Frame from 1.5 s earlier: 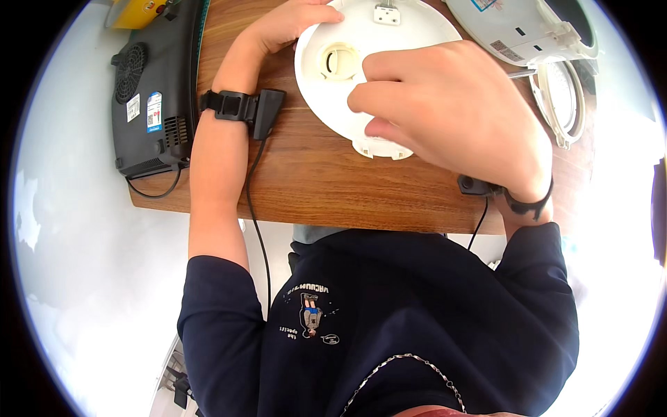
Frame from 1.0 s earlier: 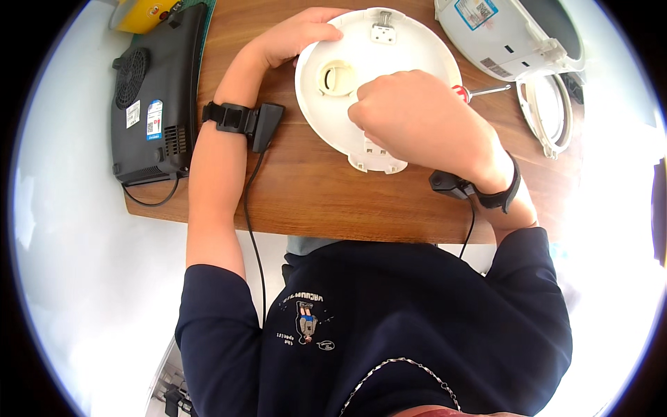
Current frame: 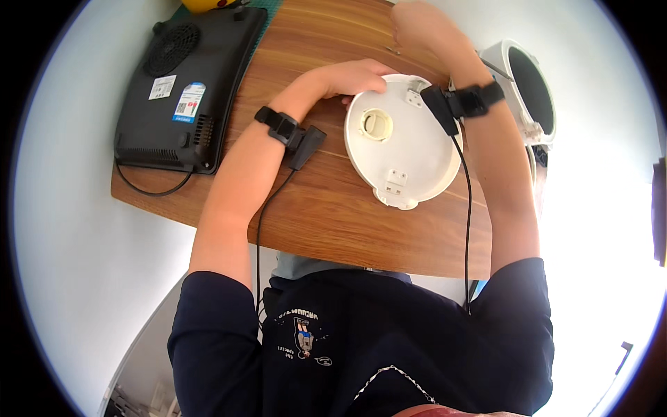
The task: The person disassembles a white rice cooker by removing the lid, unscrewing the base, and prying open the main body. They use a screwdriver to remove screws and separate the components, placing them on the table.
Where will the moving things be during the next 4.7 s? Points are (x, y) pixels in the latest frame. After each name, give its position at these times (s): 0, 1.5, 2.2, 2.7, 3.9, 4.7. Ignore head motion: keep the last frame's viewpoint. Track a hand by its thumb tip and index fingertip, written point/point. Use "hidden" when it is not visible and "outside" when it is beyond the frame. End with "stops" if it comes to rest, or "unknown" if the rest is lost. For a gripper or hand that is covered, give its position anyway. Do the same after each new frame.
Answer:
stars-and-stripes screwdriver: hidden (492, 154) (456, 128) (492, 128) (498, 126) (470, 113)
left hand: (381, 94)/(404, 88) (376, 89)/(398, 82) (379, 86)/(396, 81) (378, 91)/(388, 83) (379, 89)/(398, 83) (371, 90)/(391, 80)
right hand: (407, 37)/(410, 33) (529, 128)/(517, 107) (485, 145)/(488, 102) (523, 139)/(539, 112) (540, 152)/(544, 127) (485, 118)/(498, 105)

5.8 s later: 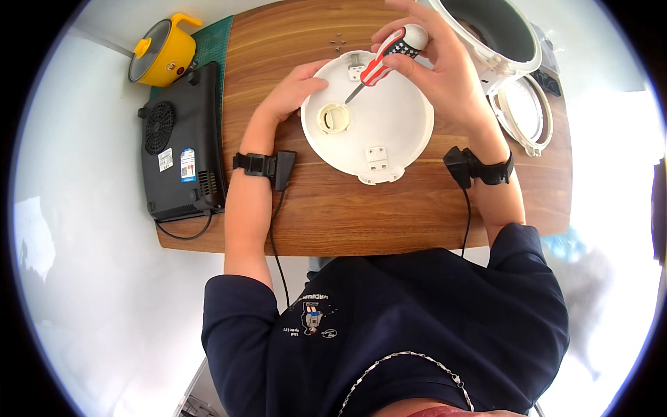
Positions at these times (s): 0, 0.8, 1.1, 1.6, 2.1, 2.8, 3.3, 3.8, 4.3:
round white rice cooker lid: (367, 116) (367, 113) (367, 110) (366, 107) (334, 72) (355, 60) (353, 37) (343, 45) (351, 45)
curved white lid handle: hidden hidden hidden hidden hidden hidden (386, 32) (372, 41) (374, 38)
stars-and-stripes screwdriver: (382, 63) (483, 78) (459, 70) (443, 75) (446, 86) (408, 121) (409, 81) (399, 70) (391, 72)
left hand: (327, 85)/(345, 66) (325, 83)/(344, 63) (326, 80)/(344, 61) (322, 79)/(338, 58) (285, 63)/(301, 41) (311, 53)/(312, 32) (307, 41)/(313, 21) (285, 55)/(325, 31) (330, 55)/(329, 34)
right hand: (391, 56)/(393, 0) (481, 32)/outside (421, 67)/(417, 45) (415, 70)/(413, 54) (423, 54)/(417, 44) (382, 59)/(359, 59) (384, 46)/(390, 33) (366, 59)/(388, 36) (369, 65)/(381, 21)

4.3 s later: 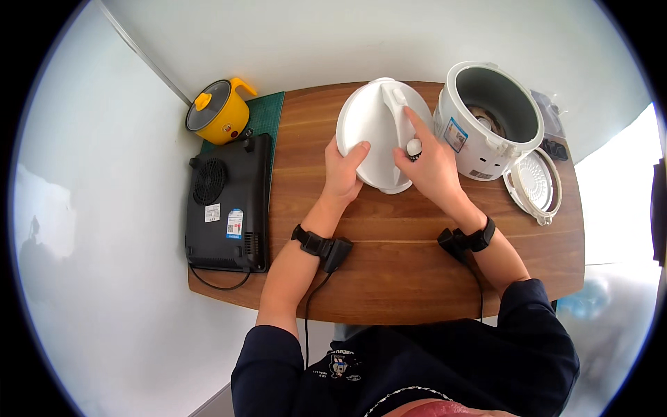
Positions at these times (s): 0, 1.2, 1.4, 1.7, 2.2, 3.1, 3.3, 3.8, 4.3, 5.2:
round white rice cooker lid: (384, 134) (275, 95) (286, 92) (314, 107) (313, 114) stops
curved white lid handle: (401, 127) (427, 118) (423, 118) (423, 119) (416, 123) (327, 96) (310, 85) (326, 103) (314, 121) (314, 121)
stars-and-stripes screwdriver: (416, 157) (446, 151) (443, 153) (443, 152) (437, 154) (430, 151) (427, 151) (438, 146) (455, 141) (442, 148)
left hand: (366, 143)/(365, 123) (239, 100)/(239, 94) (272, 93)/(262, 86) (334, 125)/(337, 114) (342, 134)/(341, 126) (330, 81)/(330, 88) (314, 105)/(303, 103) (319, 121)/(314, 112) (368, 132)/(366, 109) (375, 130)/(374, 125)
right hand: (398, 152)/(407, 111) (421, 130)/(430, 96) (420, 131)/(429, 96) (418, 133)/(426, 98) (411, 139)/(418, 104) (404, 145)/(408, 112) (404, 144)/(406, 115) (414, 140)/(416, 110) (429, 132)/(428, 104) (416, 140)/(415, 112)

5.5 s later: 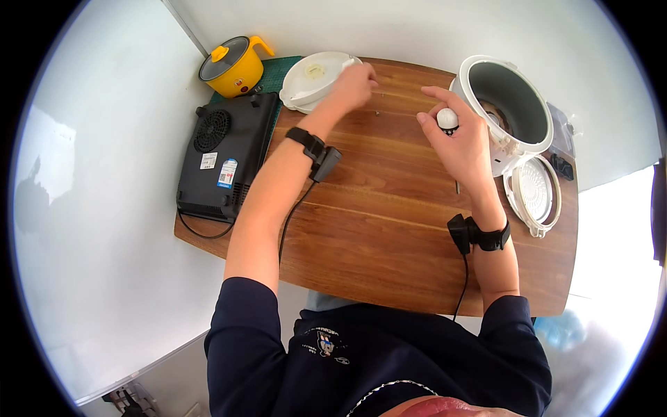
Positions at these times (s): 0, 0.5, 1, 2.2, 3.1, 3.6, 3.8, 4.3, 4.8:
stars-and-stripes screwdriver: (449, 131) (444, 133) (445, 133) (462, 136) (575, 167) (574, 167) (571, 166) (571, 166) (577, 170)
white rice cooker body: (503, 113) (503, 113) (503, 113) (503, 113) (487, 124) (467, 127) stops
bunch of small screws: (373, 83) (346, 87) hidden hidden hidden hidden hidden hidden hidden
left hand: (372, 83)/(370, 81) (347, 83)/(347, 80) (379, 117)/(379, 109) (442, 93)/(443, 90) (456, 144)/(468, 131) (418, 150)/(435, 138) (421, 156)/(436, 141) (440, 177)/(435, 142) (444, 140)/(418, 114)
right hand: (423, 117)/(425, 94) (419, 121)/(421, 98) (420, 119)/(422, 95) (435, 122)/(432, 94) (604, 127)/(600, 110) (606, 129)/(603, 113) (603, 125)/(599, 109) (602, 124)/(599, 107) (608, 133)/(609, 114)

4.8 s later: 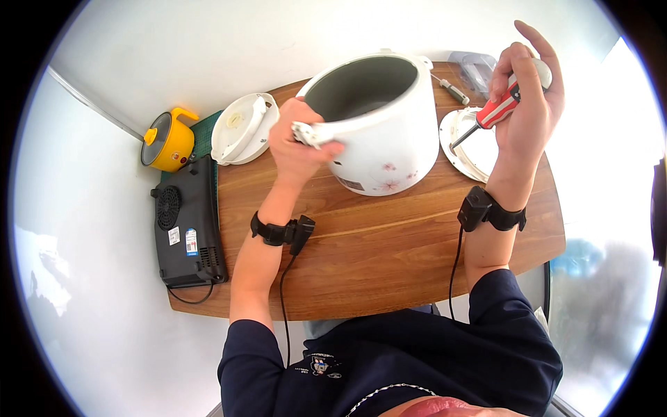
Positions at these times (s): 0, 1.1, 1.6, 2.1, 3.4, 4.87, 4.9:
stars-and-stripes screwdriver: (500, 106) (476, 109) (481, 112) (468, 116) (348, 132) (319, 112) (320, 111)
white rice cooker body: (371, 121) (343, 115) (344, 117) (347, 116) (349, 102) (348, 90) (348, 90)
left hand: (350, 142)/(319, 129) (263, 115)/(299, 93) (262, 115)/(297, 97) (263, 110)/(303, 94) (273, 111)/(302, 91) (278, 113)/(304, 103) (278, 113)/(304, 103)
right hand: (517, 48)/(514, 27) (531, 73)/(508, 35) (542, 79)/(519, 60) (534, 74)/(510, 73) (463, 137)/(393, 98) (358, 112)/(350, 60) (358, 110)/(351, 59)

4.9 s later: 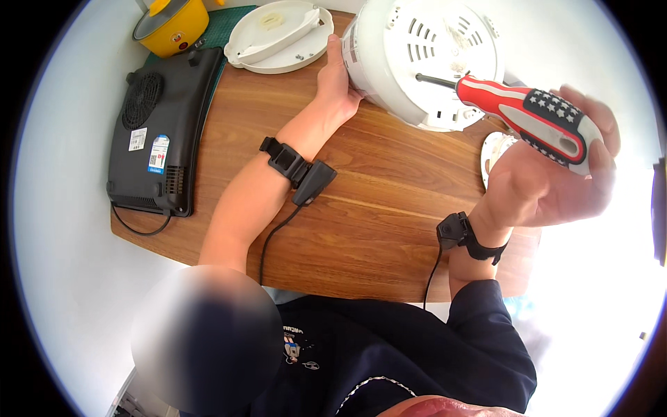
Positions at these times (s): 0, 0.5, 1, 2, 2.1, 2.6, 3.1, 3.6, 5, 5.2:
stars-and-stripes screwdriver: (509, 106) (516, 94) (521, 74) (526, 81) (527, 81) (523, 84) (524, 92) (527, 105) (578, 107) (570, 102)
right hand: (559, 153)/(598, 124) (539, 132)/(600, 101) (556, 92)/(604, 94) (561, 109)/(602, 91) (567, 115)/(605, 91) (566, 87)/(614, 80) (556, 149)/(605, 116) (565, 122)/(620, 125) (601, 120)/(632, 118) (605, 116)/(636, 119)

